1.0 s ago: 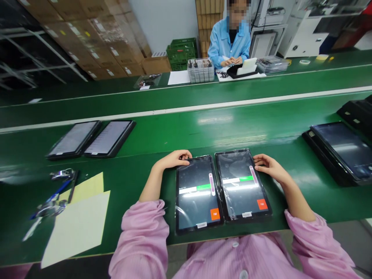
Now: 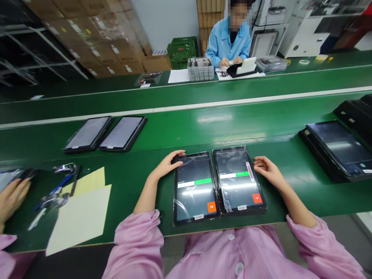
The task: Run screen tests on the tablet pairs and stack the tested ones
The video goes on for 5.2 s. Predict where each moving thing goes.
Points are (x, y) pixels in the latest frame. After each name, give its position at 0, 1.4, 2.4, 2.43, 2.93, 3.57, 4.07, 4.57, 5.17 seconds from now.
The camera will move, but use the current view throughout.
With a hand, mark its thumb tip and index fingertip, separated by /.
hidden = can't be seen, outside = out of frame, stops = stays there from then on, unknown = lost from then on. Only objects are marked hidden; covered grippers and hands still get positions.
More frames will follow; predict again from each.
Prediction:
black tablet in protective film: (195, 187) (195, 187) (195, 187) (195, 187) (195, 187) (195, 187) hidden hidden (231, 169)
black tablet in protective film: (238, 179) (238, 179) (238, 179) (238, 179) (240, 180) (228, 192) (195, 187) (227, 168) (235, 157)
left hand: (183, 162)/(184, 152) (208, 173)/(209, 160) (213, 166)/(212, 161) (213, 166)/(212, 161) (220, 169)/(213, 168) (149, 187)/(168, 165) (161, 185)/(170, 176) unknown
right hand: (254, 167)/(255, 160) (250, 157)/(247, 154) (248, 155)/(247, 153) (247, 155)/(247, 153) (249, 164)/(246, 160) (239, 168)/(235, 159) (216, 184)/(219, 168) (258, 175)/(255, 178) (256, 177)/(258, 165)

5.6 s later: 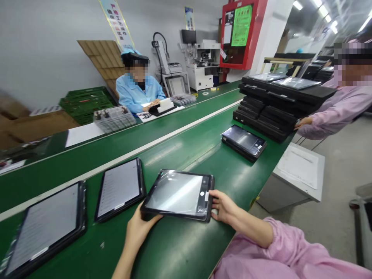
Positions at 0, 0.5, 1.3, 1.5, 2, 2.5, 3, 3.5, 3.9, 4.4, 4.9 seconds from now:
black tablet in protective film: (176, 215) (188, 210) hidden hidden hidden hidden hidden hidden hidden hidden hidden
black tablet in protective film: (178, 194) (186, 190) (236, 142) (246, 133) stops
black tablet in protective film: (46, 226) (46, 226) (46, 226) (46, 226) (46, 226) (82, 187) (118, 200) (146, 255) stops
black tablet in protective film: (120, 188) (120, 188) (120, 188) (120, 188) (120, 188) (151, 159) (165, 173) (198, 206) stops
left hand: (161, 213)/(149, 201) (164, 213)/(155, 200) (160, 207)/(155, 196) (156, 206)/(151, 196) (80, 231)/(93, 217) (96, 215)/(97, 213) (128, 234)/(119, 244) outside outside outside outside
right hand: (209, 193)/(211, 198) (218, 189)/(212, 191) unknown

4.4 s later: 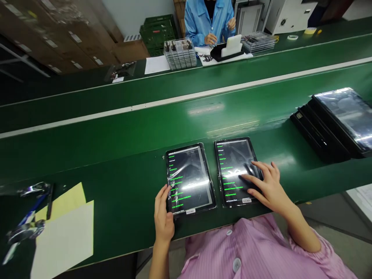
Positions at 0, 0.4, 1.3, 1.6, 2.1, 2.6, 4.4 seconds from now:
left hand: (169, 214)/(169, 189) (178, 211)/(173, 189) (171, 199)/(171, 184) unknown
right hand: (248, 187)/(242, 176) (236, 190)/(230, 176) (234, 180)/(233, 168) (237, 153)/(237, 136) (252, 126)/(243, 123) (249, 128)/(236, 133) (254, 133)/(241, 141)

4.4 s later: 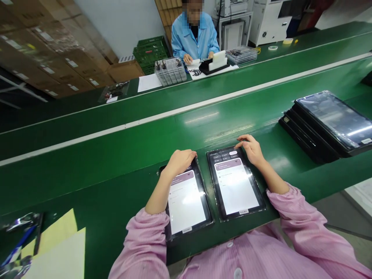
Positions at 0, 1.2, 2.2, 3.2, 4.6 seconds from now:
left hand: (195, 150)/(196, 159) (205, 168)/(206, 164) (188, 180)/(195, 153) (191, 189)/(196, 155) (192, 182)/(199, 167)
right hand: (244, 142)/(234, 149) (244, 137)/(232, 142) (231, 171)/(228, 139) (236, 168)/(233, 139) (244, 164)/(241, 156)

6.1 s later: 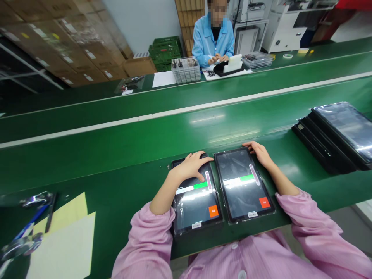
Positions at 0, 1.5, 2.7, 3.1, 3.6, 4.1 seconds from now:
left hand: (202, 181)/(212, 160) (202, 180)/(212, 154) (178, 219)/(206, 180) (188, 213)/(204, 170) (215, 169)/(210, 161) (215, 166)/(209, 162)
right hand: (250, 143)/(243, 147) (251, 142)/(243, 146) (261, 201)/(253, 182) (254, 154)/(250, 151) (250, 157)/(250, 154) (250, 158)/(252, 151)

